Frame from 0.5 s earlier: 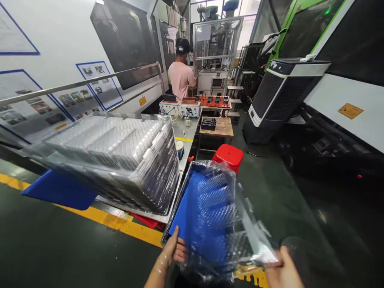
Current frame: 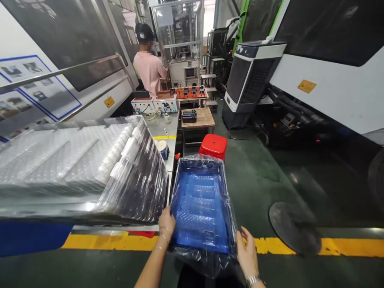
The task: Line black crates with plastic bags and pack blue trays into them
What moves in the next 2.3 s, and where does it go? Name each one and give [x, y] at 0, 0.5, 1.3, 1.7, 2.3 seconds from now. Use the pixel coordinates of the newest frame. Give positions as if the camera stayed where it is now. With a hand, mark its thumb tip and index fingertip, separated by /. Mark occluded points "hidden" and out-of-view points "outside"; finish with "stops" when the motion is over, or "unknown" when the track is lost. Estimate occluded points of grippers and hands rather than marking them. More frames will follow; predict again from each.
left hand: [170, 217]/[171, 206] [185, 222]/[184, 209] [185, 223]/[180, 214] [189, 220]/[186, 209] [191, 223]/[184, 212]
right hand: [237, 232]/[238, 230] [220, 229]/[226, 219] [213, 242]/[215, 222] [216, 243]/[209, 235] [208, 205]/[212, 203]

